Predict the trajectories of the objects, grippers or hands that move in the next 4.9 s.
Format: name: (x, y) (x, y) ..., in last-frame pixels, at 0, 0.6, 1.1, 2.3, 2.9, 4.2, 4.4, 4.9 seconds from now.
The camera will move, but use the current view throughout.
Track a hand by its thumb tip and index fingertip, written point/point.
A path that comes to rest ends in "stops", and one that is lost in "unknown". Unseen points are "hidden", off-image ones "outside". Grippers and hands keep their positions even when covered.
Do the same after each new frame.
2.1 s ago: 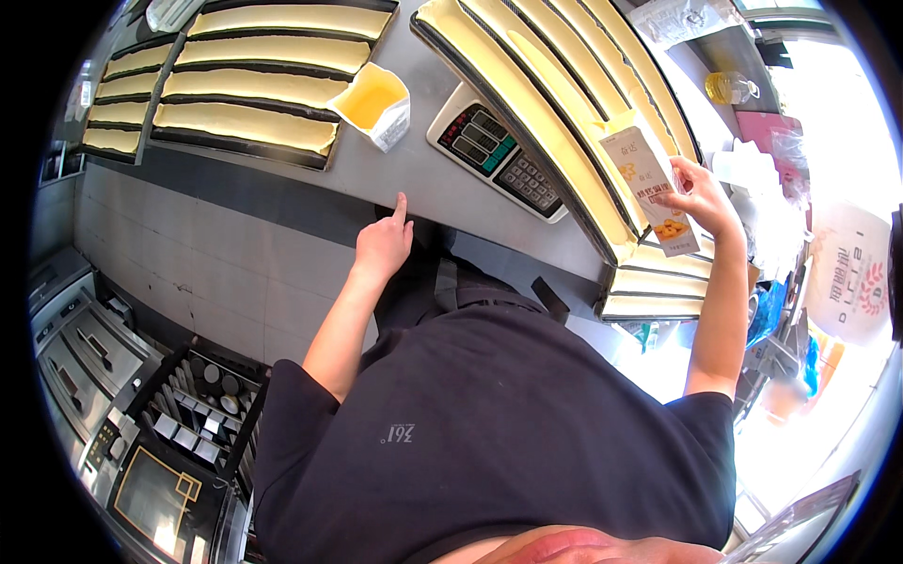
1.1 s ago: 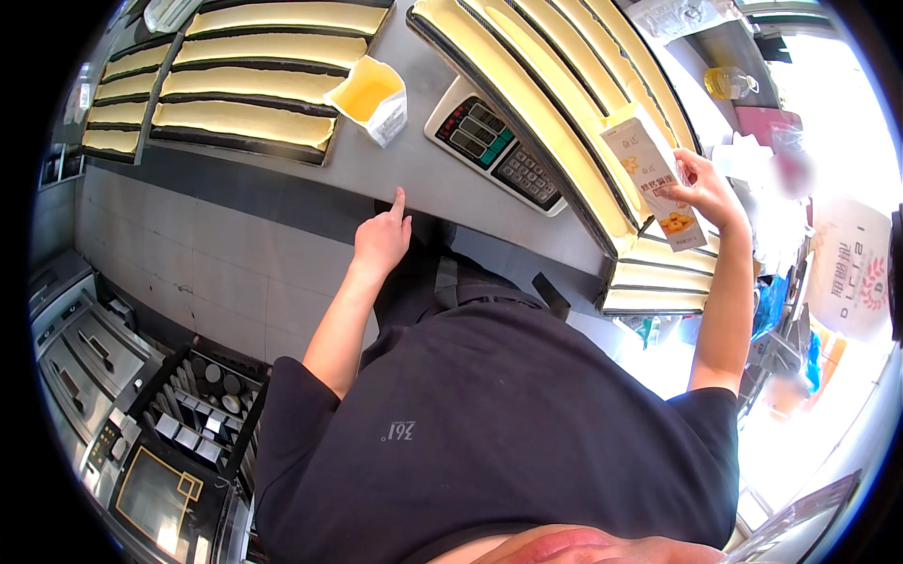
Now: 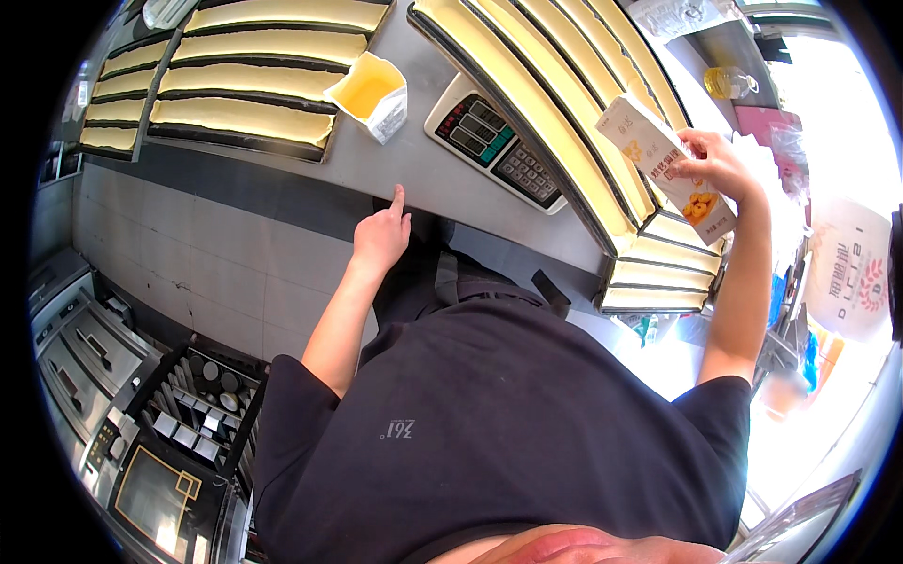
open carton of egg tart liquid: (665, 168) (663, 154) (464, 187) (408, 163) stops
left hand: (407, 218)/(397, 187) (408, 216)/(398, 188) (479, 226)/(474, 195) (410, 204)/(372, 201) (625, 230)/(621, 224) (638, 223)/(635, 225) (633, 228)/(633, 226) (630, 235)/(634, 222)
right hand: (677, 173)/(671, 153) (674, 173)/(673, 146) (499, 232)/(528, 171) (646, 206)/(648, 209) (647, 197)/(646, 198) (649, 206)/(644, 202) (649, 207)/(644, 205) (641, 209)/(641, 207)

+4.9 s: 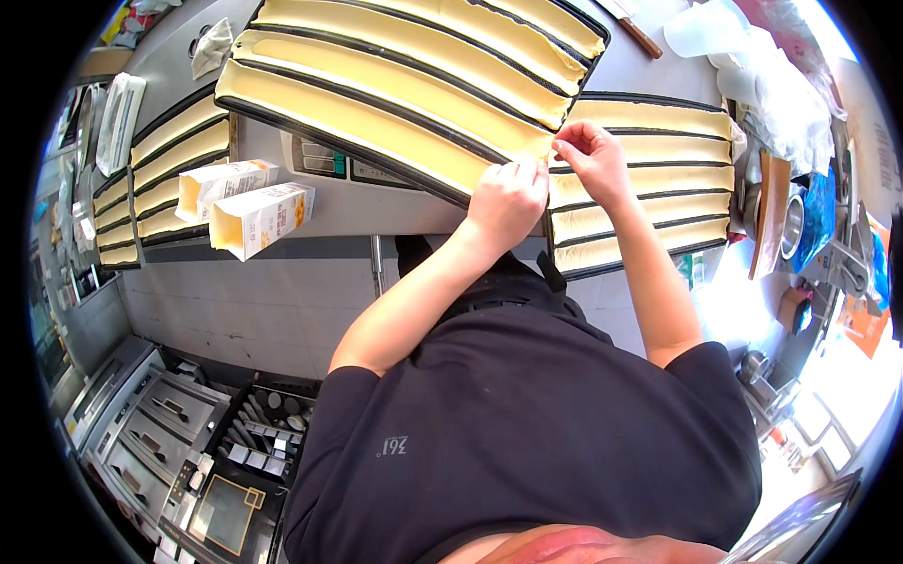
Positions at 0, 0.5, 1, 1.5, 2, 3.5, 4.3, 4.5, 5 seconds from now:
left hand: (537, 183)/(538, 164) (531, 190)/(535, 164) (531, 189)/(539, 166) (533, 190)/(539, 167) (534, 198)/(534, 174) (526, 200)/(537, 168) (518, 199)/(532, 173) (517, 202)/(531, 176) (468, 215)/(484, 196)
right hand: (556, 142)/(556, 139) (552, 144)/(549, 141) (550, 146)/(547, 145) (546, 153)/(543, 150) (546, 159)/(540, 159) (536, 198)/(542, 151) (523, 218)/(532, 166) (526, 210)/(537, 158) (534, 201)/(545, 150)

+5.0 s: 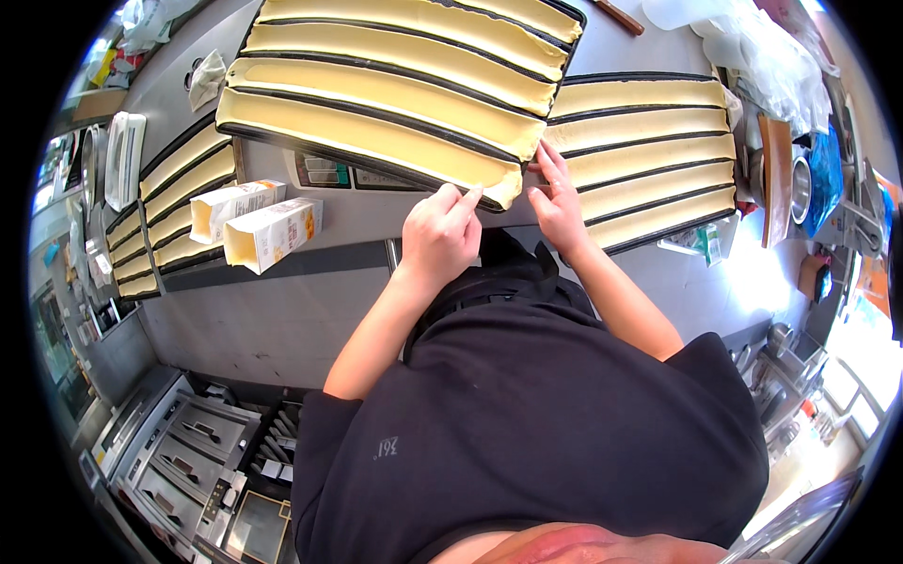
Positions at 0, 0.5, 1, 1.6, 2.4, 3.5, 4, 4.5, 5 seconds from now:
left hand: (469, 210)/(481, 190) (388, 258)/(395, 241) (199, 109)/(203, 106) (243, 72)/(248, 69) (246, 68)/(248, 66) stops
right hand: (534, 190)/(539, 139) (563, 162)/(557, 134) (260, 53)/(255, 47) (251, 59)/(251, 58) (243, 59)/(243, 54) (244, 56)/(245, 51) (244, 55)/(244, 51) (245, 56)/(244, 54) (249, 60)/(251, 58)

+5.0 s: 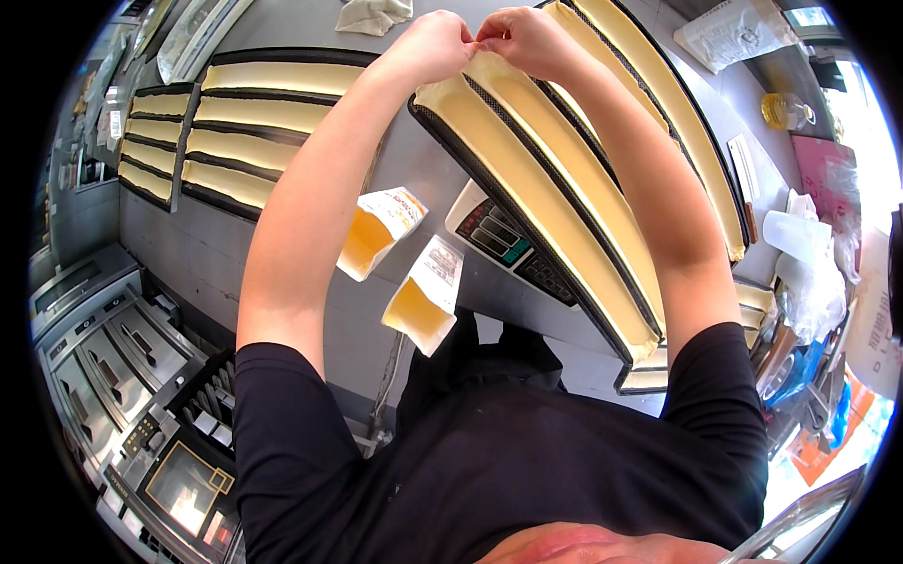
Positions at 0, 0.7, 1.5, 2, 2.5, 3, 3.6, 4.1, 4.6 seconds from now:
open carton of egg tart liquid: (380, 231) (380, 231) (380, 231) (380, 231) (380, 231) (380, 231) (380, 231) (380, 231) (377, 205)
left hand: (477, 48)/(464, 46) (471, 56)/(463, 52) (466, 51)/(461, 47) (468, 51)/(461, 48) (467, 53)/(458, 49) (463, 55)/(458, 52) (430, 42)/(436, 38) (336, 265)/(310, 227) (402, 216)/(383, 186)
right hand: (483, 43)/(480, 39) (482, 38)/(481, 34) (480, 42)/(475, 40) (480, 43)/(472, 40) (477, 43)/(470, 40) (486, 39)/(474, 34) (515, 40)/(485, 24) (488, 298)/(480, 240) (477, 318)/(493, 259)

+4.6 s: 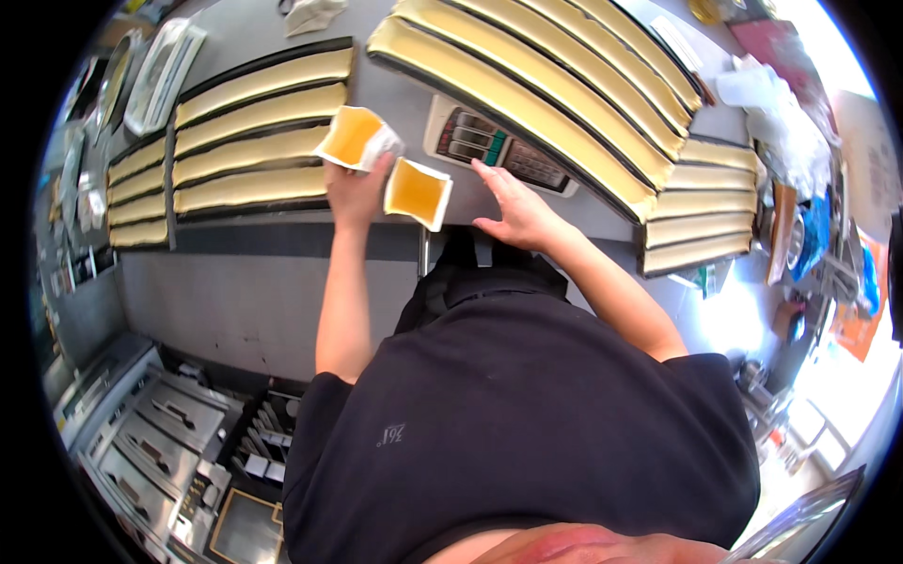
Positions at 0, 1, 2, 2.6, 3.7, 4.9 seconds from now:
open carton of egg tart liquid: (358, 140) (399, 82) (663, 160) (654, 155) (663, 142) (697, 139)
left hand: (383, 154)/(360, 136) (425, 128)/(385, 77) (687, 207)/(648, 172) (676, 186)/(644, 161) (686, 177)/(651, 147) (561, 200)/(553, 170)
right hand: (478, 223)/(474, 162) (559, 227)/(573, 154) (654, 219)/(672, 172) (659, 205)/(665, 158) (664, 197)/(668, 148) (691, 176)/(699, 141)

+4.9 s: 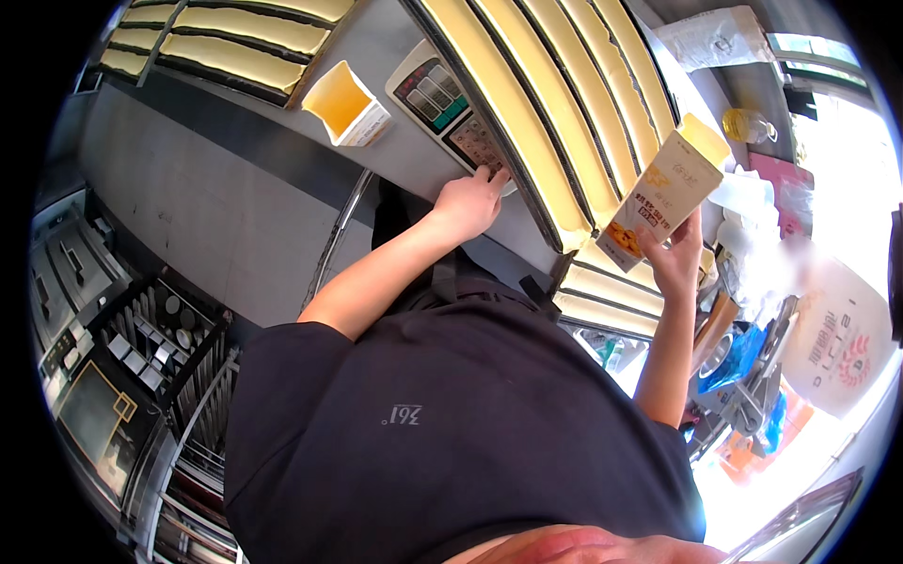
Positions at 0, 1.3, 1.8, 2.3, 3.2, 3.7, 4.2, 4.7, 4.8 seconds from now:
open carton of egg tart liquid: (663, 195) (660, 175) (674, 170) (703, 198) (640, 193) stops
left hand: (495, 199)/(501, 168) (625, 218)/(627, 160) (627, 146)/(634, 132) (590, 178)/(607, 171) (617, 226)/(631, 183) stops
right hand: (640, 228)/(665, 199) (637, 215)/(658, 178) (655, 205)/(678, 173) (681, 226)/(704, 197) (637, 229)/(651, 197) stops

